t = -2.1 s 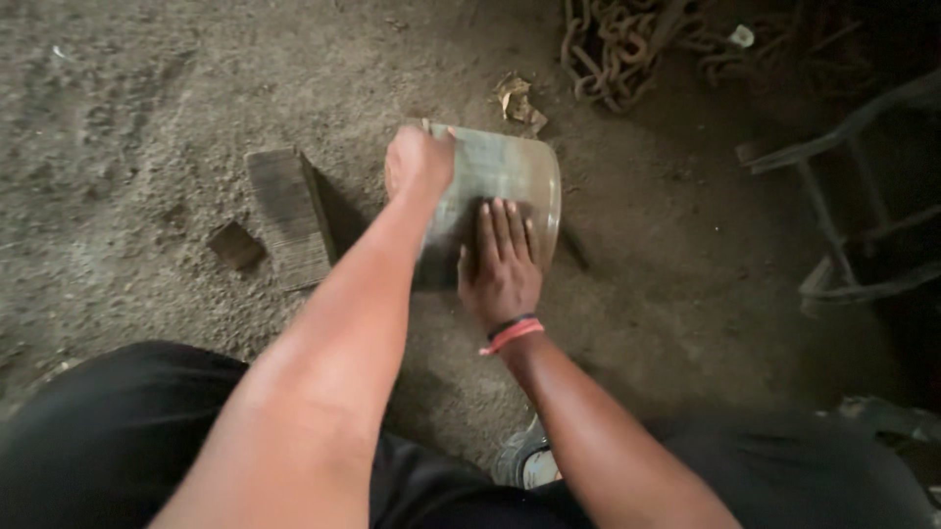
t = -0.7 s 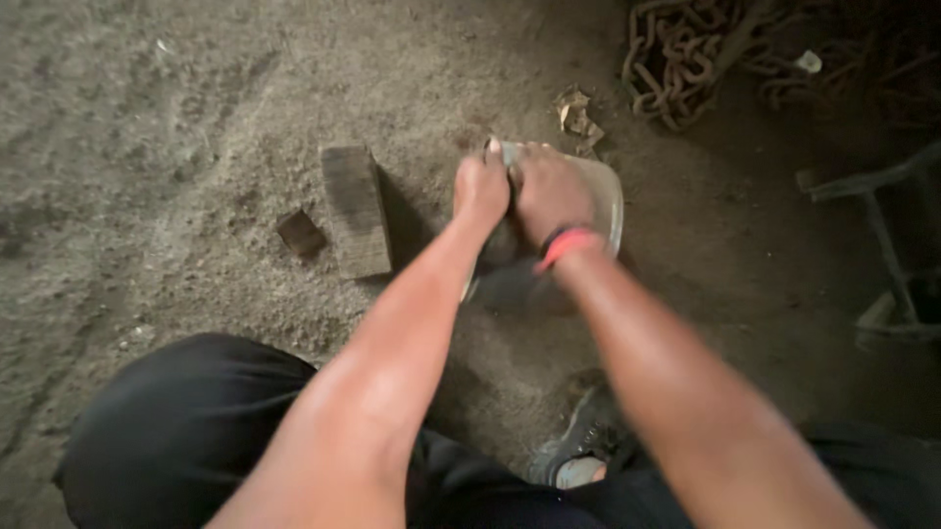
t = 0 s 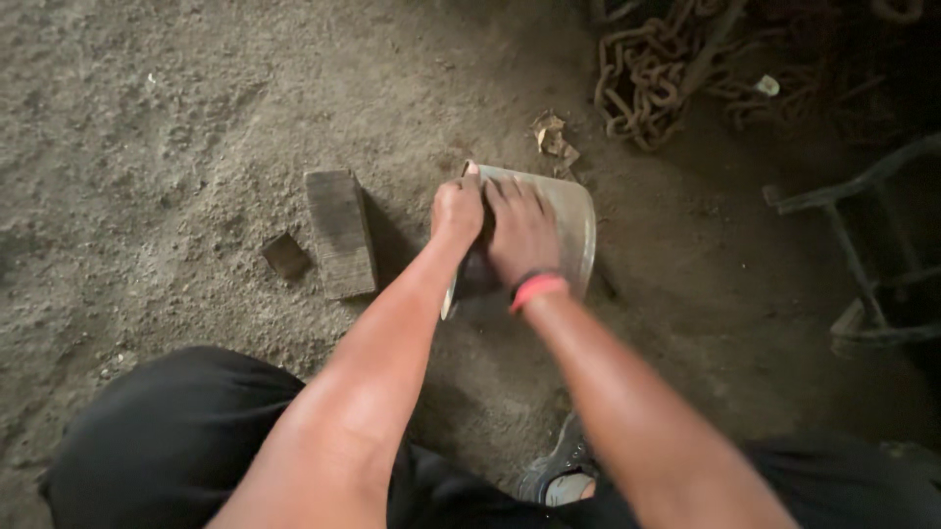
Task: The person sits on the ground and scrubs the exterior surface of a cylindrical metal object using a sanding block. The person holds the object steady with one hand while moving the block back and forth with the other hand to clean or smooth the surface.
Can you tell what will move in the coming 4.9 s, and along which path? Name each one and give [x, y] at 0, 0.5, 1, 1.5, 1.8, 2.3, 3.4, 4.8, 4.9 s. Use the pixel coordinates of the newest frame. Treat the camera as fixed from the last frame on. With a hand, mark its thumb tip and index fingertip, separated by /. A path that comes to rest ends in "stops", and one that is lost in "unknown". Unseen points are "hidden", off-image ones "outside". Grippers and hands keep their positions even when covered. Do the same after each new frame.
cylindrical metal pot: [520, 247] [520, 251] [525, 258] [515, 265] [520, 264] [520, 273] [520, 269] [513, 275] [511, 274]
small brown sanding pad: [526, 257] [558, 245] [591, 234] [585, 240] [512, 261] [507, 277] [507, 282] [599, 256] [551, 259]
left hand: [471, 162]/[470, 187] [471, 179]/[473, 198] [470, 190]/[465, 206] [460, 202]/[460, 223] [455, 196]/[467, 223] [478, 233]/[471, 244] [463, 223]/[463, 244] [470, 249]/[455, 254] [471, 254]/[457, 258]
right hand: [492, 215]/[490, 180] [521, 196]/[528, 202] [556, 256]/[579, 226] [550, 259]/[579, 226] [504, 291]/[502, 248] [489, 313]/[491, 272] [486, 321]/[485, 278] [561, 288]/[570, 242] [524, 295]/[528, 247]

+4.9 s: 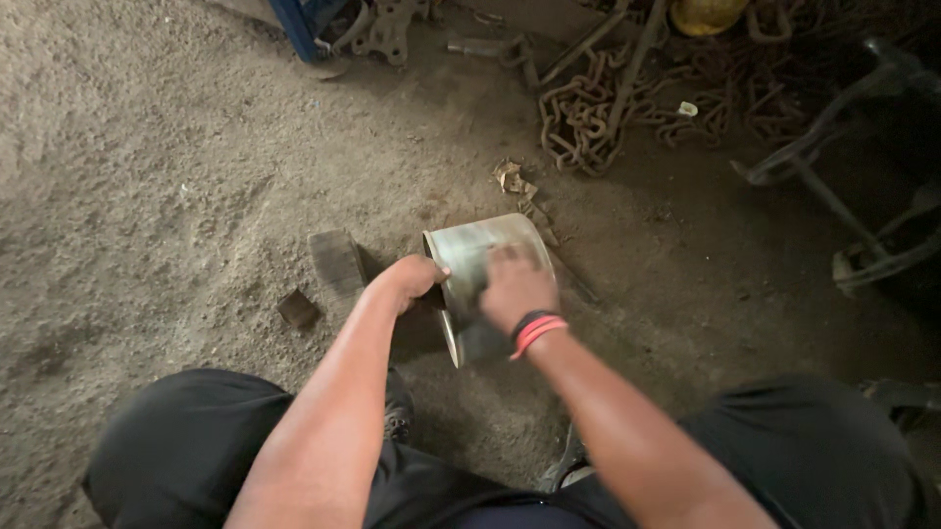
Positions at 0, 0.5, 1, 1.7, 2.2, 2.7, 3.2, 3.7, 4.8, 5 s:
small brown sanding pad: [509, 254] [516, 255] [517, 254] [499, 259] [487, 263] [476, 265] [473, 269] [463, 278] [479, 269] [549, 246]
left hand: [451, 272]/[442, 280] [455, 278]/[446, 290] [453, 295]/[452, 300] [448, 290]/[452, 296] [453, 274]/[447, 281] [454, 262]/[442, 269] [457, 276]/[444, 280] [455, 269]/[455, 281] stops
right hand: [491, 287]/[489, 249] [502, 282]/[502, 247] [499, 284]/[501, 253] [483, 280]/[479, 251] [480, 292]/[479, 255] [467, 297]/[467, 264] [467, 293]/[464, 265] [461, 301]/[459, 269] [470, 295]/[477, 259] [519, 268]/[530, 239]

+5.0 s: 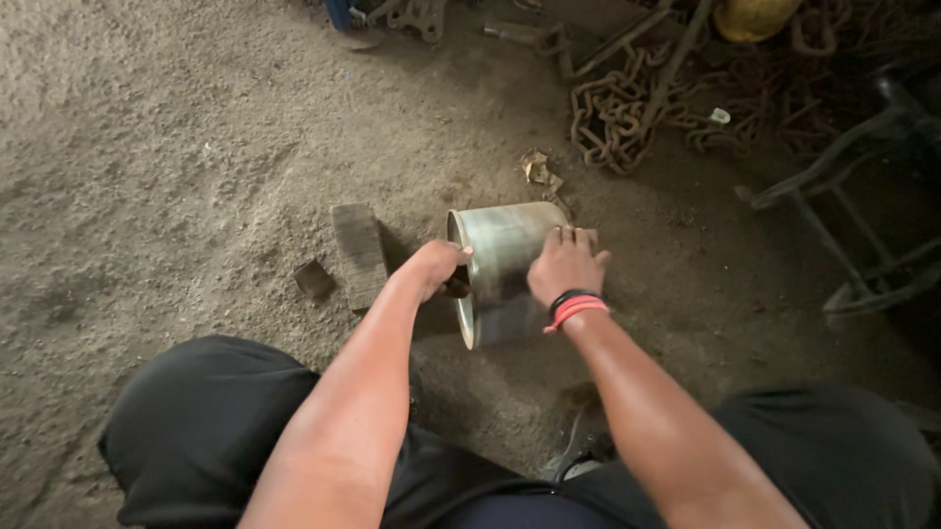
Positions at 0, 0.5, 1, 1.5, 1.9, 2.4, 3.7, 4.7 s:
small brown sanding pad: [576, 238] [579, 239] [578, 239] [555, 243] [494, 261] [497, 263] [582, 236] [569, 234]
left hand: [473, 252]/[469, 266] [470, 241]/[471, 255] [468, 236]/[463, 254] [463, 225]/[459, 241] [462, 219]/[459, 234] [463, 218]/[459, 235] [472, 229]/[466, 252] [472, 232]/[469, 251]
right hand: [545, 257]/[557, 229] [545, 260]/[558, 231] [545, 262]/[556, 234] [531, 272]/[541, 235] [482, 289]/[487, 255] [485, 294]/[485, 261] [548, 263]/[563, 226] [538, 264]/[551, 230]

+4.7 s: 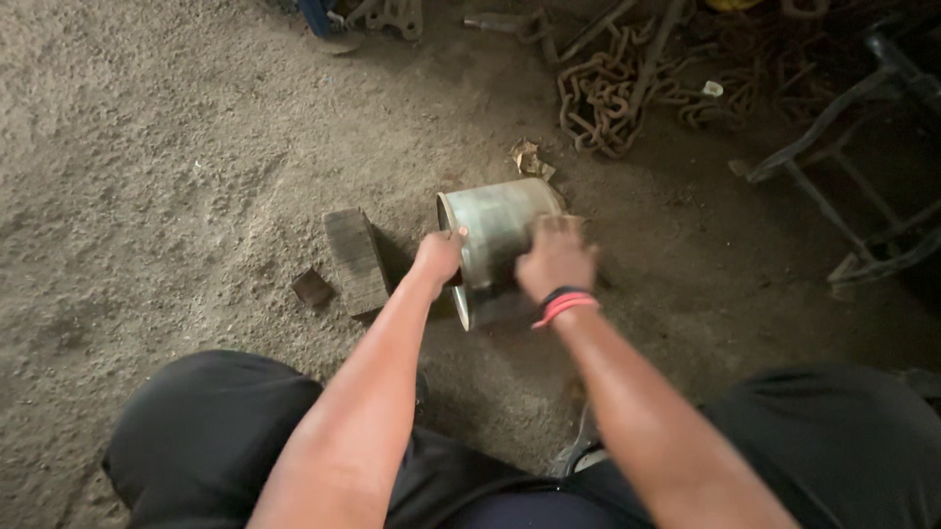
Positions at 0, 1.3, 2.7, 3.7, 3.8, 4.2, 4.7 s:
small brown sanding pad: [560, 226] [531, 239] [569, 232] [537, 238] [578, 232] [520, 246] [503, 249]
right hand: [531, 259]/[542, 223] [514, 270]/[521, 231] [538, 265]/[552, 225] [519, 267]/[527, 230] [547, 257]/[562, 219] [506, 268]/[509, 234] [494, 278]/[495, 241]

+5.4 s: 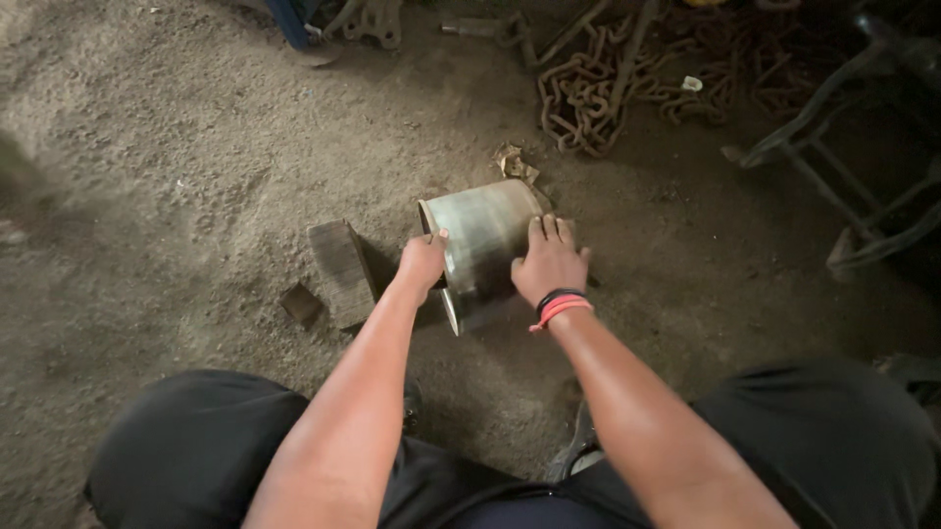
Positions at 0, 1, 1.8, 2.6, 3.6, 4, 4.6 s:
small brown sanding pad: [554, 229] [531, 236] [506, 243] [488, 256] stops
right hand: [522, 261]/[535, 219] [503, 268]/[516, 226] [493, 271]/[494, 229] [475, 293]/[472, 251] stops

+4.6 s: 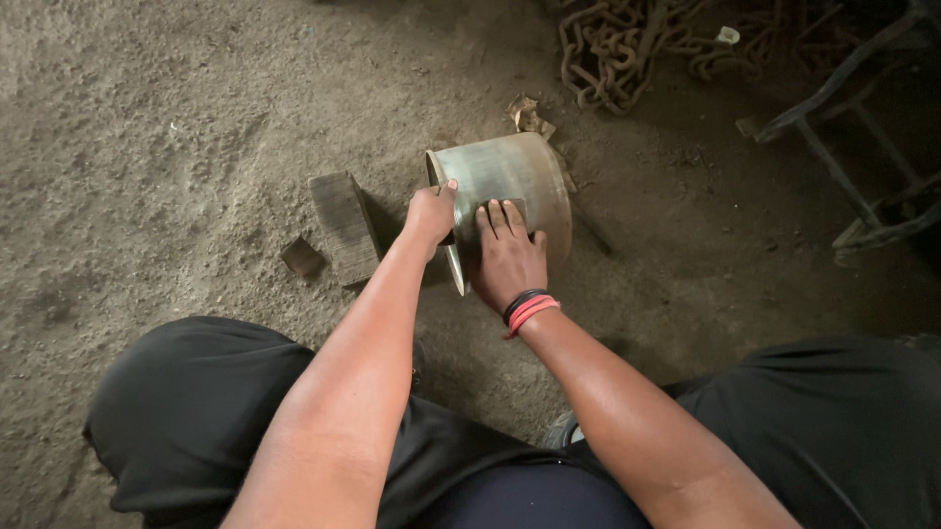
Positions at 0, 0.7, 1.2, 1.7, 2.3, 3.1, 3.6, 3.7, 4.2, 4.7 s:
small brown sanding pad: [503, 213] [501, 212] [533, 197] [553, 189] [543, 192] [490, 209] [476, 218] [515, 198] [516, 201] [500, 204]
right hand: [481, 252]/[483, 209] [481, 254]/[483, 209] [509, 232]/[514, 185] [522, 227]/[538, 181] [508, 234]/[527, 180] [485, 240]/[481, 195] [479, 252]/[474, 206] [505, 223]/[505, 191] [502, 226]/[502, 184] [490, 233]/[491, 193]

